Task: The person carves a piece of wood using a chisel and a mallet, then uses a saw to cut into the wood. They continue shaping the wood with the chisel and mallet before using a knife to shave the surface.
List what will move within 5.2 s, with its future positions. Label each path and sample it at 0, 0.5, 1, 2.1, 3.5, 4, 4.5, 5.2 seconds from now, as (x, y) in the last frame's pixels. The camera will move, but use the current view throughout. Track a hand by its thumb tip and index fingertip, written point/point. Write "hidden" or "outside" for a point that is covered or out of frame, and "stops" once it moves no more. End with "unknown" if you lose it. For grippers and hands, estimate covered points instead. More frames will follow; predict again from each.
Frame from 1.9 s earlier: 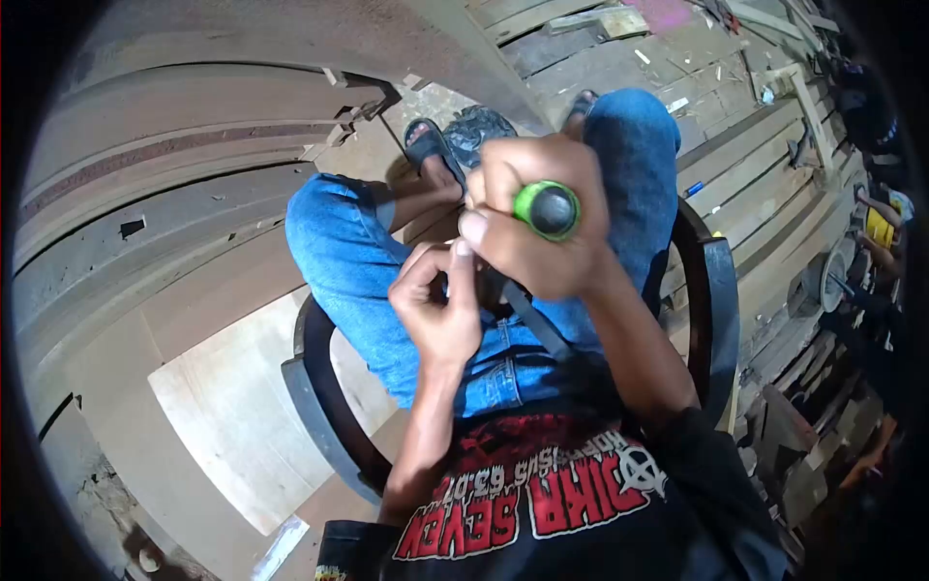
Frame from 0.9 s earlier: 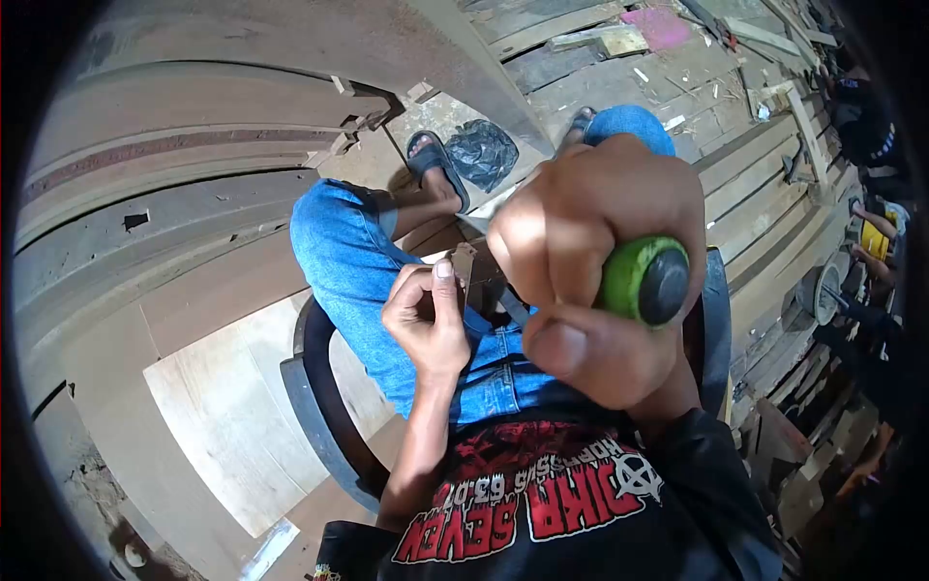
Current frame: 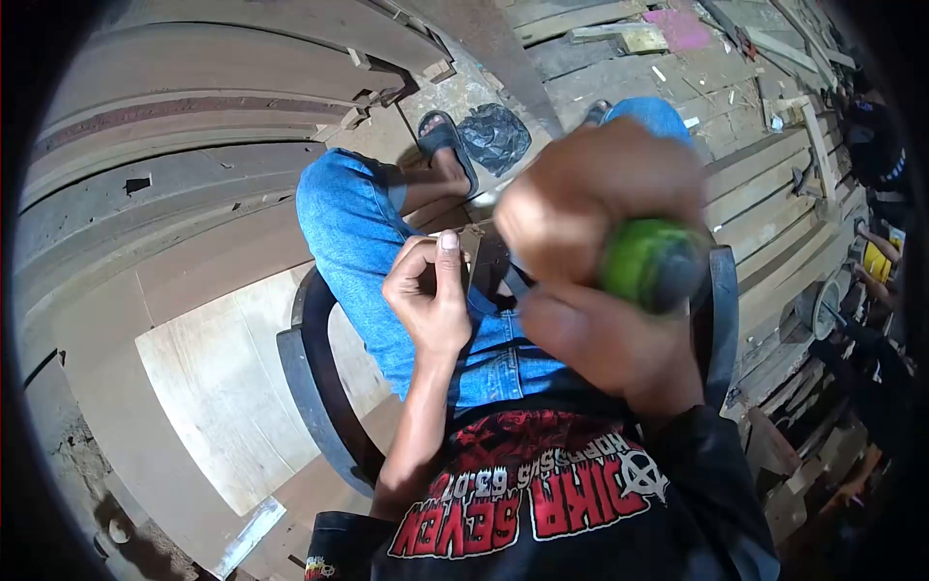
green-handled knife: (639, 261) (574, 274) (508, 235) (625, 203) (568, 208) (574, 222) (624, 223) (581, 246)
small piece of wood: (469, 256) (472, 256) hidden (480, 255) (480, 275) (487, 282) (486, 253) (469, 260)
left hand: (445, 236)/(458, 259) (459, 233)/(467, 257) (456, 229)/(463, 258) (464, 247)/(470, 272) (471, 267)/(475, 285) (471, 264)/(476, 286) (462, 263)/(471, 285) (436, 262)/(455, 278)
right hand: (505, 283)/(552, 264) (481, 307)/(542, 278) (479, 246)/(523, 238) (567, 228)/(602, 227) (525, 248)/(562, 225) (540, 260)/(576, 241) (557, 260)/(596, 238) (523, 268)/(565, 264)

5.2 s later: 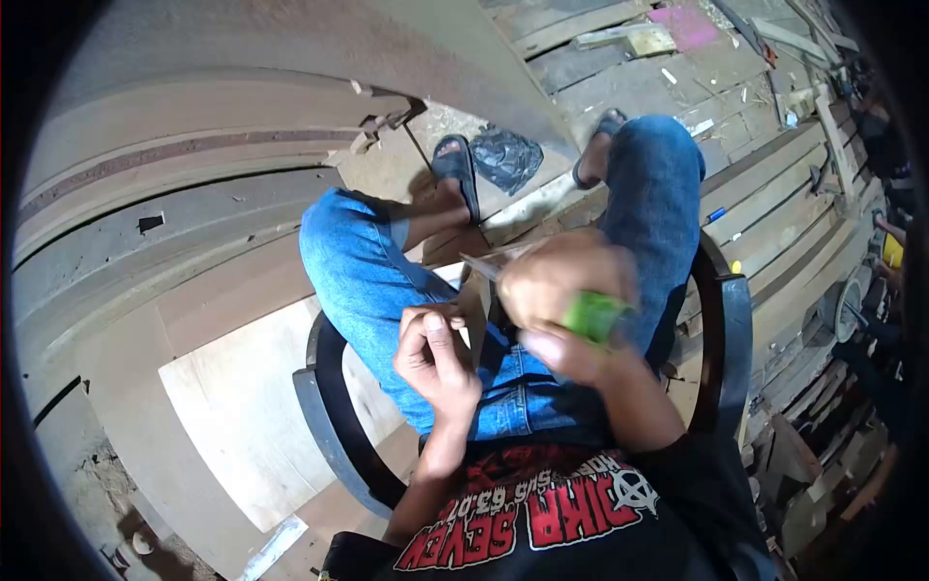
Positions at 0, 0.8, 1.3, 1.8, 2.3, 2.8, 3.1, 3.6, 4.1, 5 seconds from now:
green-handled knife: (575, 308) (592, 318) (575, 296) (566, 287) (590, 279) (527, 304) (531, 303) (585, 281) (535, 292) (548, 287)
small piece of wood: (470, 309) (463, 303) (461, 302) (464, 300) (467, 297) (471, 300) (473, 299) (480, 293) (462, 308) (468, 311)
left hand: (436, 314)/(457, 326) (408, 314)/(437, 325) (396, 303)/(425, 318) (437, 300)/(453, 319) (443, 296)/(464, 317) (455, 296)/(468, 312) (455, 300)/(470, 319) (458, 307)/(465, 319) (445, 311)/(422, 325) (453, 314)/(429, 330)
right hand: (514, 335)/(558, 327) (525, 349)/(568, 324) (534, 348)/(576, 320) (515, 322)/(554, 304) (560, 350)/(604, 316) (485, 318)/(521, 304) (489, 324)/(534, 304) (542, 322)/(584, 302) (482, 325)/(527, 310) (491, 321)/(528, 300)

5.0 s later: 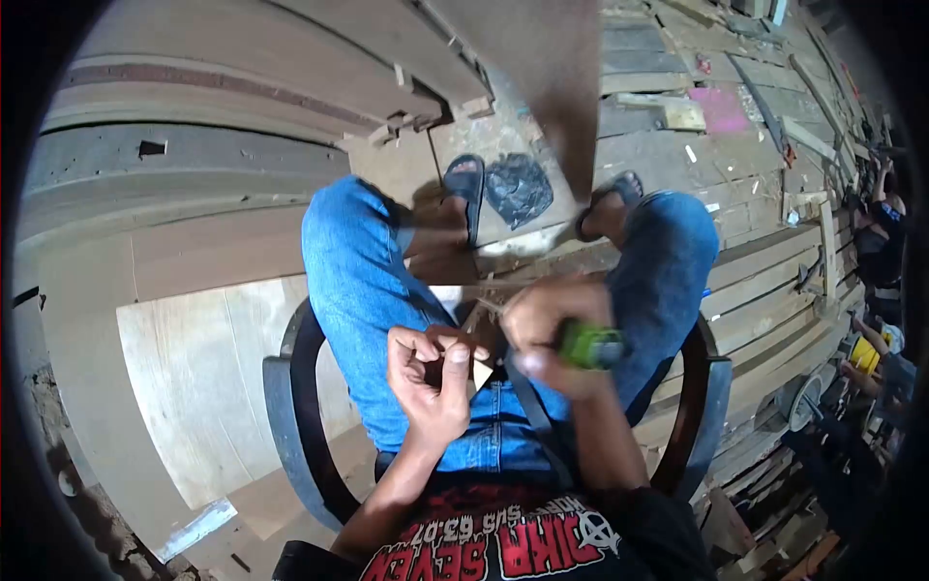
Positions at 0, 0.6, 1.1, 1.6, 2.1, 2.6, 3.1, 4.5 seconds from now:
green-handled knife: (575, 340) (618, 352) (581, 364) (567, 354) (577, 344) (604, 343) (611, 334) (679, 325)
left hand: (466, 342)/(436, 353) (467, 353)/(447, 363) (467, 359)/(469, 366) (477, 355)/(476, 369) (475, 365)/(479, 372) (483, 360)/(475, 359) (488, 370)/(459, 385) (456, 331)/(449, 335)
right hand: (513, 361)/(550, 347) (564, 383)/(590, 367) (533, 386)/(566, 370) (513, 377)/(551, 361) (521, 366)/(558, 352) (559, 375)/(585, 355) (534, 352)/(564, 335) (633, 353)/(641, 330)

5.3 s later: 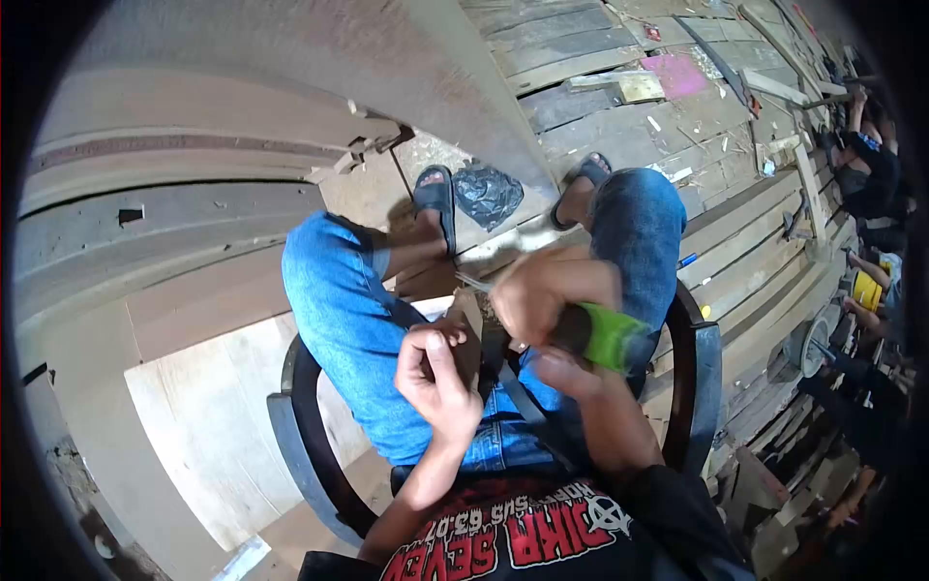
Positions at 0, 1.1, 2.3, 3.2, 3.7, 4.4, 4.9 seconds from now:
green-handled knife: (575, 325) (576, 357) (578, 360) (532, 310) (532, 347) (540, 298) (496, 326)
small piece of wood: (463, 331) (457, 336) (445, 335) (439, 349) (459, 336) (432, 343) (422, 349)
left hand: (438, 333)/(453, 344) (419, 326)/(446, 343) (424, 320)/(448, 344) (385, 335)/(408, 355) (446, 334)/(457, 353) (382, 330)/(405, 352) (381, 331)/(407, 356)
right hand: (515, 365)/(550, 333) (501, 382)/(539, 354) (552, 402)/(578, 367) (538, 323)/(517, 303) (528, 353)/(529, 359) (533, 312)/(543, 323) (486, 364)/(512, 358)

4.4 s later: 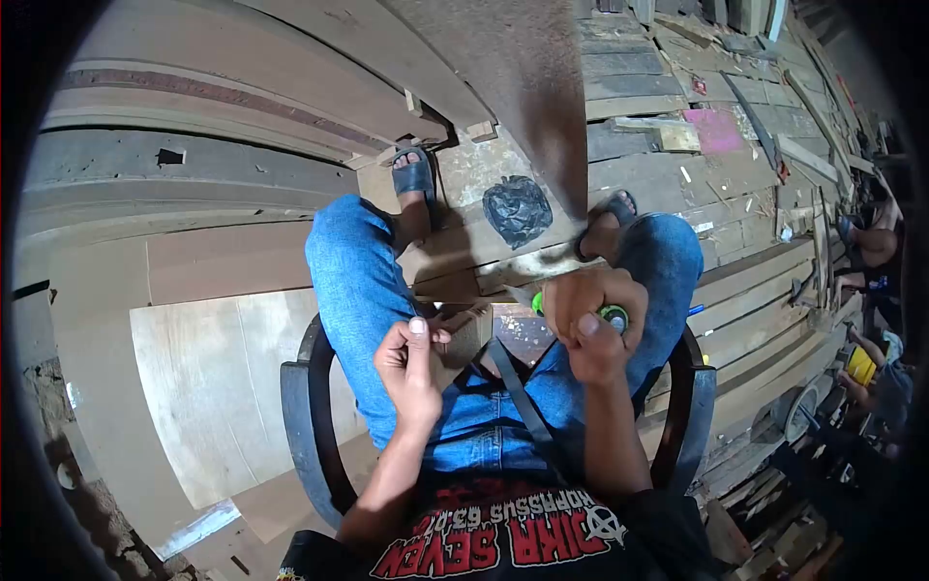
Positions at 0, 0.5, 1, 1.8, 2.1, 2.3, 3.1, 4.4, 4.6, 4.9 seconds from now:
green-handled knife: (584, 312) (544, 329) (602, 353) (584, 390) (542, 360) (572, 374) (605, 406) (621, 368) (547, 339) (611, 356)
left hand: (419, 319)/(436, 344) (419, 320)/(437, 348) (436, 324)/(452, 347) (433, 328)/(451, 351) (435, 328)/(451, 351) (433, 326)/(450, 348) (431, 333)/(449, 357) (459, 334)/(468, 359) stops
right hand: (580, 322)/(579, 335) (535, 359)/(548, 360) (616, 395)/(613, 379) (519, 417)/(566, 408) (491, 362)/(529, 362) (534, 404)/(564, 394) (588, 456)/(616, 437) (574, 383)/(601, 388) (516, 330)/(544, 342) (568, 359)/(593, 371)

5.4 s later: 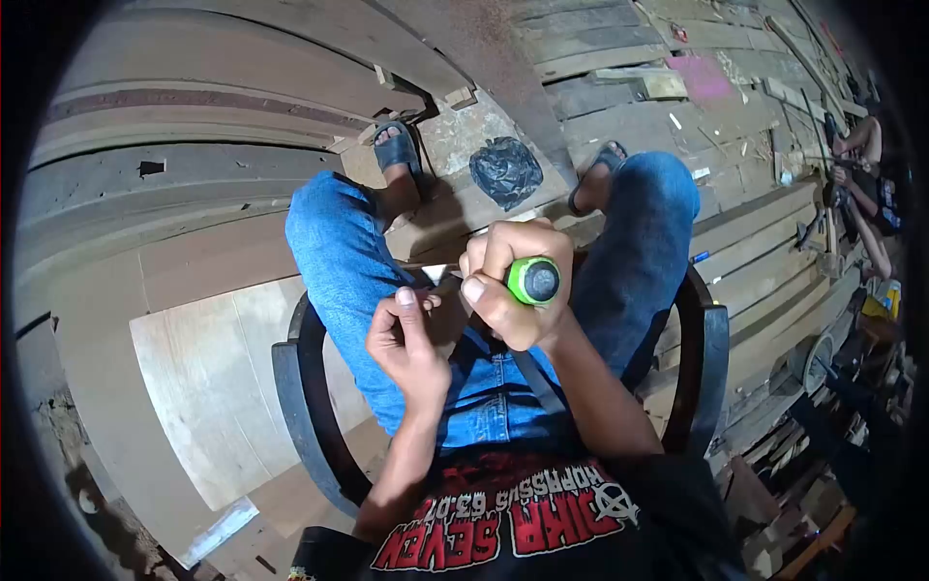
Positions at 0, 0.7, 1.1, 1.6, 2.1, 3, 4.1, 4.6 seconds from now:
green-handled knife: (530, 279) (569, 292) (580, 310) (586, 300) (586, 318) (621, 327) (485, 295) (540, 284)
left hand: (406, 293)/(429, 316) (407, 293)/(427, 318) (403, 284)/(422, 310) (401, 287)/(423, 315) (427, 289)/(441, 312) (448, 294)/(454, 320) (430, 293)/(442, 318) (426, 293)/(437, 319)
right hand: (461, 278)/(503, 287) (480, 302)/(527, 310) (480, 323)/(538, 316) (513, 316)/(554, 308) (516, 340)/(549, 331) (555, 342)/(586, 342) (447, 294)/(484, 295) (504, 285)/(524, 287)

